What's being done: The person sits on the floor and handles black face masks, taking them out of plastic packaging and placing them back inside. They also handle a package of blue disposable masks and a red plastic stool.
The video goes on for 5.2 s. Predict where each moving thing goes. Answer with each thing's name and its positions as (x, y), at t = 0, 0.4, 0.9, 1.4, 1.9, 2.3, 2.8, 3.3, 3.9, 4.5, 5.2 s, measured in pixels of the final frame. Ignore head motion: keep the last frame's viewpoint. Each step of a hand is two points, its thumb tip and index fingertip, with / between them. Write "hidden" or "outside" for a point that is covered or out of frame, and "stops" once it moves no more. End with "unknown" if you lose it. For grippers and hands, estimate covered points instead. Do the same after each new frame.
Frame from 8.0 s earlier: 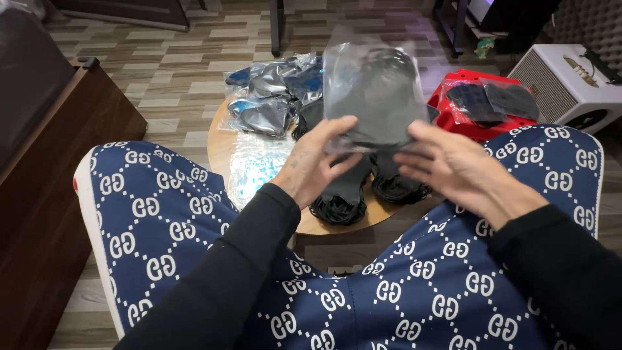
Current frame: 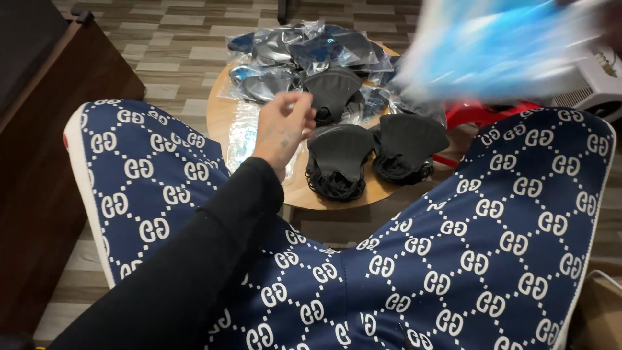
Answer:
bundle of blue-printed plastic bags: hidden (365, 81) (361, 85) (328, 104) (266, 124) (269, 137) (254, 140) stops
small bunch of black face masks: hidden hidden hidden hidden (340, 147) (340, 147) (340, 147) (340, 147) (340, 147) (349, 136) (312, 163)
left hand: (311, 99)/(314, 100) (397, 60)/(358, 72) (335, 83)/(319, 90) (312, 101)/(301, 104) (256, 111)/(228, 111) (248, 131)/(231, 129) (282, 77)/(267, 95) (281, 116)/(286, 156) (297, 131)/(301, 159) (321, 129)/(304, 142) (308, 150)/(297, 154)

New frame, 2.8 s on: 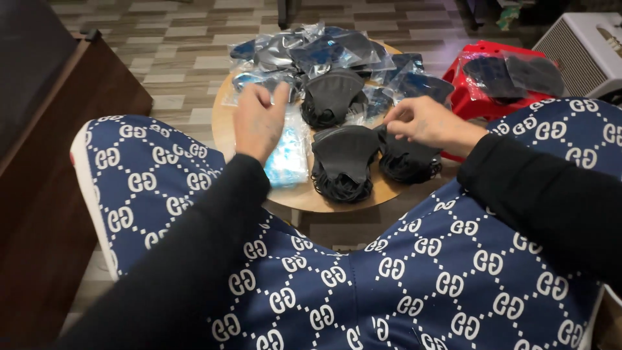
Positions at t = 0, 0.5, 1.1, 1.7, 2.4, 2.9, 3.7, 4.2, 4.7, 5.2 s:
small bunch of black face masks: (346, 153) (346, 153) (346, 153) (354, 140) (318, 169) (319, 169) (307, 163) (320, 162) (335, 164) (343, 159)
black face mask: hidden hidden hidden hidden (350, 145) (350, 145) (367, 150) (339, 162) stops
left hand: (283, 84)/(269, 103) (284, 125)/(291, 164) (301, 138)/(307, 166) (326, 137)/(309, 149) (313, 157)/(301, 161) (316, 156)/(306, 158) (300, 145)/(293, 152) (295, 122)/(317, 140) (324, 128)/(327, 137) (303, 124)/(321, 118)
right hand: (387, 126)/(386, 120) (386, 138)/(385, 133) (369, 154)/(374, 129) (383, 125)/(382, 118) (369, 149)/(371, 139) (369, 159)/(377, 132) (386, 131)/(381, 132) (364, 150)/(361, 159) (356, 140)/(353, 152) (360, 133)/(356, 151)

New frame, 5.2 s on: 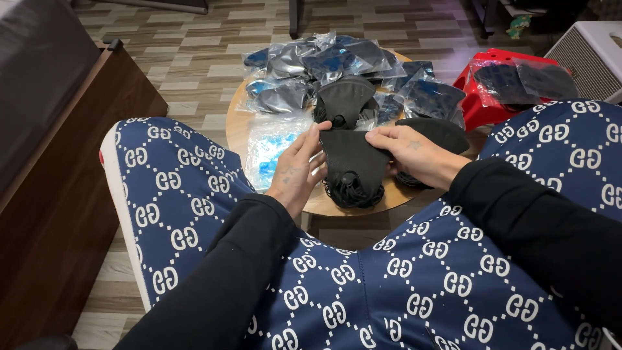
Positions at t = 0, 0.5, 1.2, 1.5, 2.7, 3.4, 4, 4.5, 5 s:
small bunch of black face masks: (352, 160) (329, 167) (330, 168) (317, 163) (343, 165) (350, 162) (333, 171) stops
black face mask: (352, 160) (329, 167) (330, 168) (317, 163) hidden hidden hidden hidden hidden
black face mask: hidden hidden (361, 144) (373, 134) (349, 162) (350, 160) (333, 171) stops
left hand: (316, 125)/(332, 121) (313, 148)/(311, 161) (316, 150)/(315, 161) (301, 151)/(300, 160) (329, 139)/(334, 153) (316, 122)/(337, 122) (312, 150)/(314, 161) stops
right hand: (368, 136)/(364, 152) (372, 147)/(374, 147) (379, 141)/(386, 130) (396, 117)/(396, 114) (363, 143)/(362, 156) (360, 135)/(356, 153) (372, 155)/(375, 134) (377, 147)/(382, 132) (379, 141)/(382, 130)

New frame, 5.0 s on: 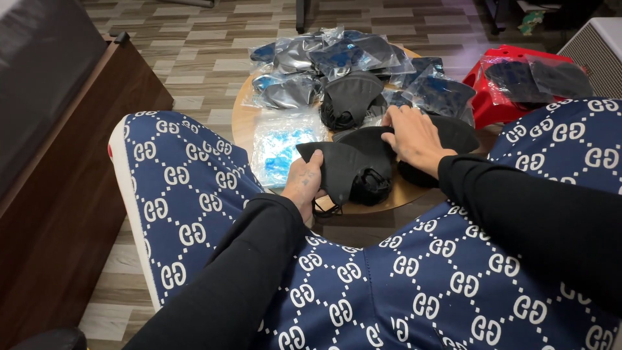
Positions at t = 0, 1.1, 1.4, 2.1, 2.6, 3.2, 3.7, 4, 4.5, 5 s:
small bunch of black face masks: (336, 167) (345, 166) (352, 163) (356, 157) (331, 164) (332, 162) (331, 160) (343, 162) (351, 164) (356, 155)
black face mask: (367, 142) (354, 160) (356, 160) (356, 155) (331, 164) (332, 162) hidden hidden hidden hidden
black face mask: hidden hidden hidden hidden hidden (368, 137) (377, 151) (354, 159) (354, 161) (356, 153)
left hand: (319, 147)/(320, 156) (342, 135)/(340, 149) (334, 123)/(341, 143) (322, 115)/(342, 115) (312, 150)/(314, 160) (316, 148)/(317, 158) (317, 138)/(318, 150) (344, 132)/(347, 147) (325, 124)/(339, 145) (317, 116)/(335, 112)
right hand: (385, 138)/(389, 127) (370, 148)/(378, 143) (372, 143)/(376, 139) (370, 136)/(363, 151) (380, 146)/(385, 137) (388, 135)/(394, 122) (391, 132)/(386, 136) (376, 146)/(375, 139) (375, 144)/(378, 160) (372, 132)/(366, 150)

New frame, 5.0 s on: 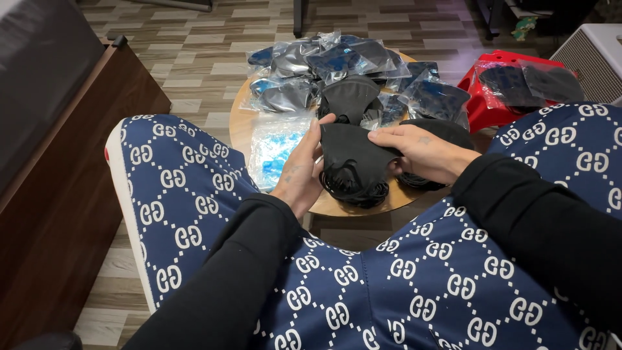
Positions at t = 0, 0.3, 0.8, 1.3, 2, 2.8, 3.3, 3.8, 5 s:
small bunch of black face masks: (354, 158) (357, 160) (354, 166) (334, 165) (323, 160) (348, 163) (354, 159) (354, 165) (334, 168)
black face mask: (354, 157) (357, 158) (354, 166) (334, 165) (323, 160) hidden hidden hidden hidden
black face mask: hidden hidden hidden (364, 145) (387, 144) (354, 159) (354, 157) (354, 165) (334, 168)
left hand: (315, 119)/(333, 115) (321, 122)/(340, 119) (345, 138)/(351, 151) (315, 154)/(313, 162) (306, 149)/(303, 157) (327, 122)/(340, 145) (321, 118)/(338, 118) (335, 126)/(351, 132) (317, 151)/(312, 157)
right hand: (369, 135)/(364, 153) (366, 136)/(359, 154) (357, 140)/(357, 153) (377, 155)/(381, 129) (404, 121)/(403, 119) (370, 149)/(377, 145) (370, 139)/(366, 153) (363, 141)/(360, 156) (386, 136)/(392, 129)

